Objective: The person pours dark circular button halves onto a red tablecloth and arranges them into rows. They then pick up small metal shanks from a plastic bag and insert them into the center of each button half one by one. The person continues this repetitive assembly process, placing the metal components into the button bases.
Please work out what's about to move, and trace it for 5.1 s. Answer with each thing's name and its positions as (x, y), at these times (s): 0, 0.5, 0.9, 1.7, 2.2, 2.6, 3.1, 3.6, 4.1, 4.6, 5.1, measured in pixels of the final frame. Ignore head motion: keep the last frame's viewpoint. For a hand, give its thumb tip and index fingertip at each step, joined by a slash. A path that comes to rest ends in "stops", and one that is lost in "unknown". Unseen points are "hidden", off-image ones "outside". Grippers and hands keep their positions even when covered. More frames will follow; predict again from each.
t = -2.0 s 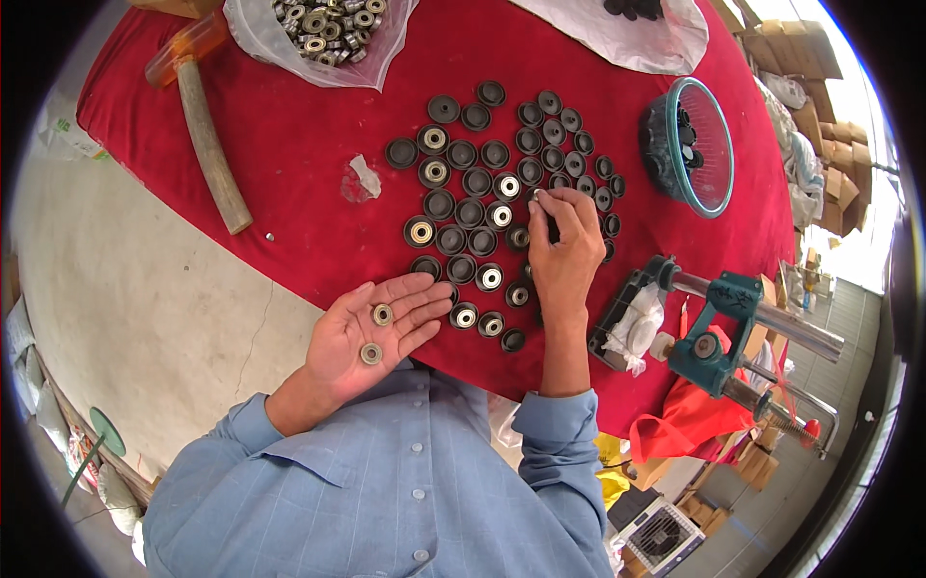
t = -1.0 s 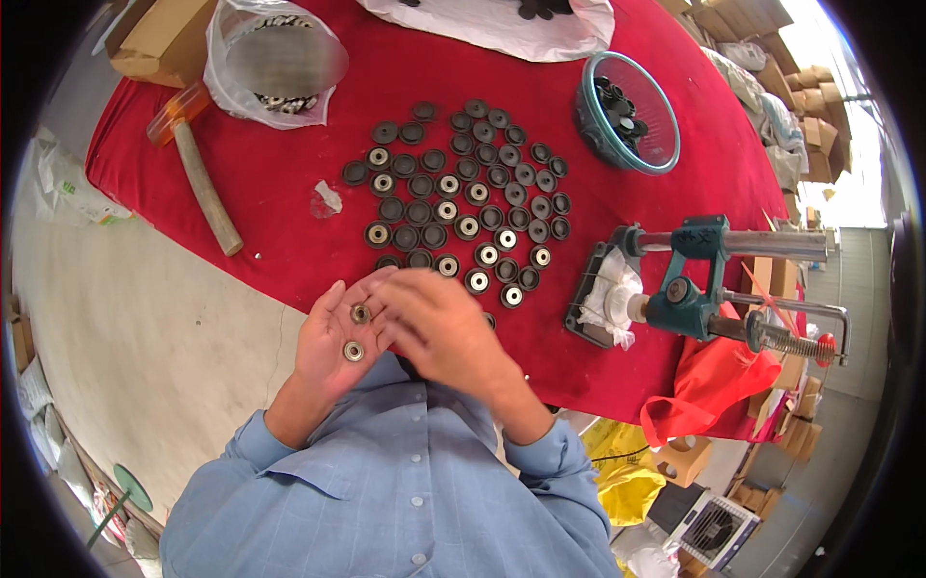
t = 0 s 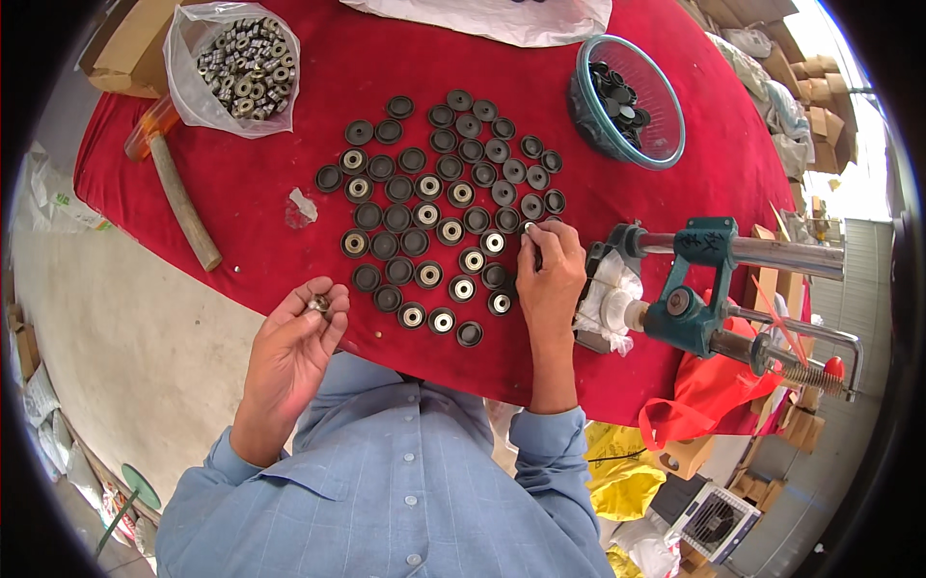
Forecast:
round metal shank: (318, 303) (310, 199) (362, 129) stops
handful of metal shanks: hidden hidden hidden hidden hidden hidden hidden (354, 146) (444, 263) (424, 289) (446, 310)
round metal shank: hidden hidden hidden hidden hidden hidden hidden hidden (527, 230) (541, 205) (535, 203)
left hand: (312, 308)/(324, 280) (309, 205)/(318, 171) (358, 137)/(359, 117) (355, 157)/(359, 129) (265, 76)/(254, 48) (279, 58)/(273, 34) (246, 28)/(241, 30) (346, 102)/(362, 105) (455, 222)/(475, 230) (432, 250)/(455, 267) (455, 277)/(484, 278)
right hand: (526, 243)/(533, 228) (530, 258)/(532, 229) (548, 255)/(553, 229) (547, 256)/(551, 231) (545, 256)/(545, 235) (545, 257)/(542, 238) (543, 254)/(540, 238) (540, 251)/(544, 231) (526, 242)/(535, 226) (540, 210)/(545, 196) (539, 226)/(537, 201)

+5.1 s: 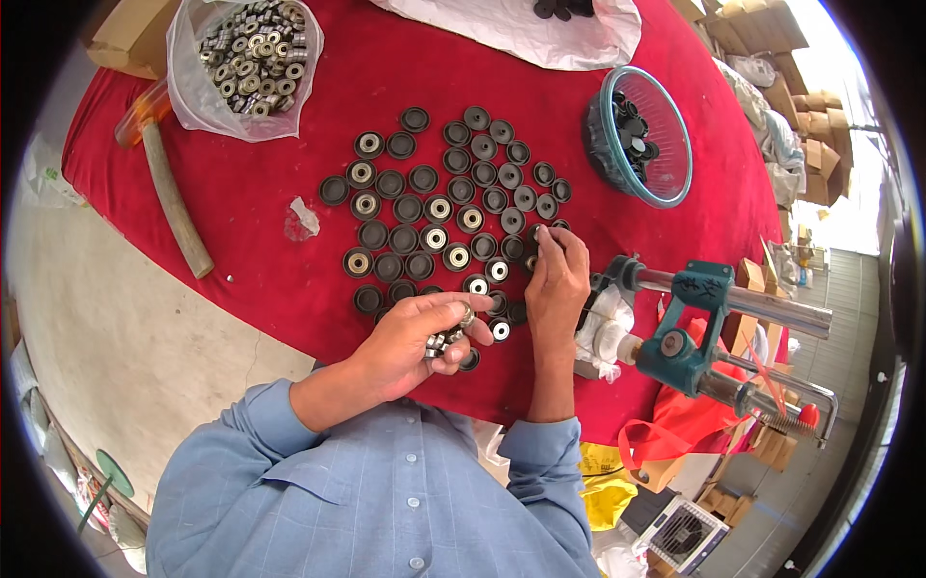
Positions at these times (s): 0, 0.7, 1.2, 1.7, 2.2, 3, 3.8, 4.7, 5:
handful of metal shanks: (447, 335) (446, 318) (435, 309) (432, 312) stops
round metal shank: (466, 314) (477, 295) (525, 223) (514, 219) stops
round metal shank: hidden hidden (458, 288) (452, 290) (448, 274) (550, 206) (547, 204) hidden hidden
round metal shank: hidden hidden hidden hidden hidden hidden (442, 286) (539, 197) (524, 193)
left hand: (459, 304)/(486, 305) (470, 292)/(485, 300) (451, 275)/(477, 266) (447, 278)/(471, 273) (434, 261)/(459, 258) (432, 257)/(474, 273) (433, 262)/(469, 272) (429, 276)/(458, 259) (432, 276)/(457, 266)
right hand: (542, 253)/(543, 228) (498, 306)/(501, 272) (522, 233)/(532, 220) (514, 248)/(514, 221) (479, 292)/(484, 256) (549, 213)/(559, 203) (549, 238)/(548, 204) (542, 204)/(545, 190) (527, 208)/(529, 190)

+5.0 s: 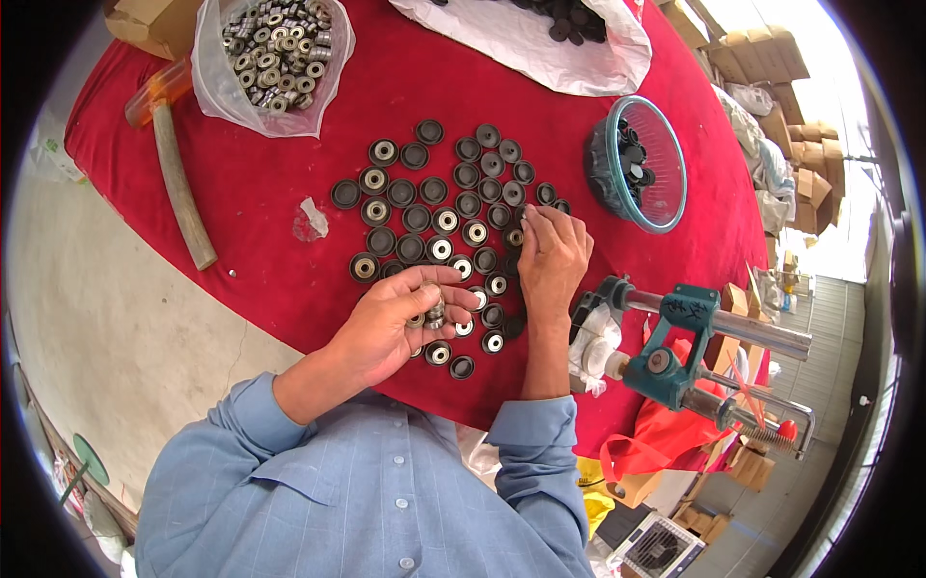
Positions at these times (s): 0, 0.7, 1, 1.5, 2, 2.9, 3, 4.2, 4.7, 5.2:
handful of metal shanks: (428, 315) (421, 327) (422, 318) (423, 302) (408, 311) (404, 306) (404, 308) (382, 326) (388, 299) (382, 286)
round metal shank: hidden (432, 297) (442, 295) (520, 189) (514, 192) hidden hidden hidden (510, 194) (510, 194)
round metal shank: hidden hidden hidden hidden (423, 281) (506, 167) (506, 165) (491, 163) stops
round metal shank: hidden hidden hidden hidden hidden (415, 277) (416, 276) (407, 282) (468, 209) (510, 149)
left hand: (435, 285)/(459, 276) (439, 292)/(453, 275) (443, 299)/(447, 252) (425, 279)/(450, 270) (418, 267)/(446, 278) (414, 266)/(439, 259) (415, 267)/(438, 261) (402, 276)/(416, 279) (398, 275)/(412, 255) (383, 294)/(407, 248)
right hand: (527, 224)/(530, 208) (472, 290)/(470, 263) (451, 305)/(440, 291) (524, 197)/(526, 185) (523, 213)/(516, 192) (516, 180)/(516, 170) (515, 176)/(515, 166) (500, 195)/(496, 169) (471, 222)/(470, 210) (515, 159)/(514, 144)

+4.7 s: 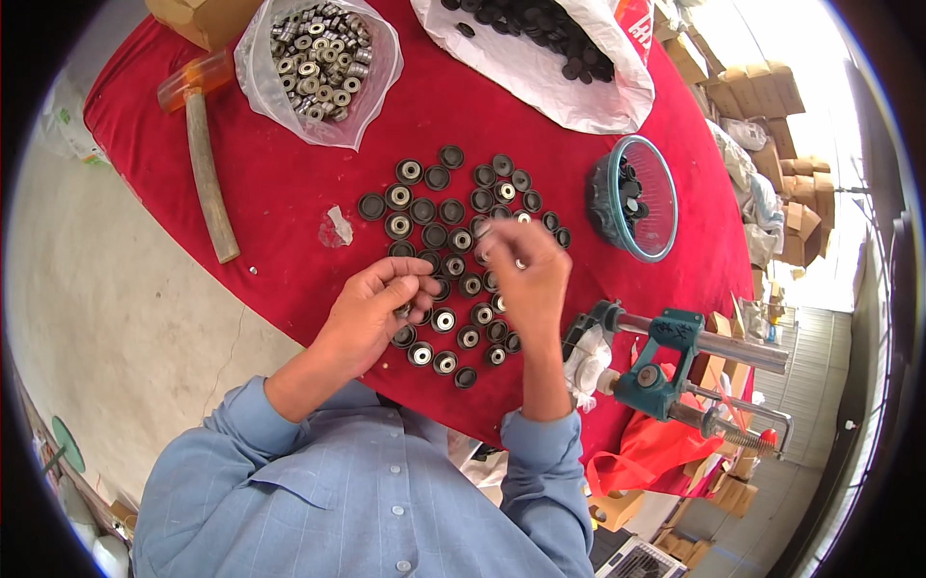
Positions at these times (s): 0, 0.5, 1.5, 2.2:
handful of metal shanks: (402, 309) (399, 296) (384, 289) (352, 268)
round metal shank: (485, 231) (520, 179) (522, 181) hidden
round metal shank: hidden (409, 300) (404, 297) (500, 167)
left hand: (414, 287)/(427, 270) (401, 304)/(424, 263) (394, 297)/(410, 250) (351, 257)/(357, 253)
right hand: (485, 244)/(484, 232) (524, 189)/(524, 174) (409, 307)/(410, 281) (504, 172)/(507, 162)

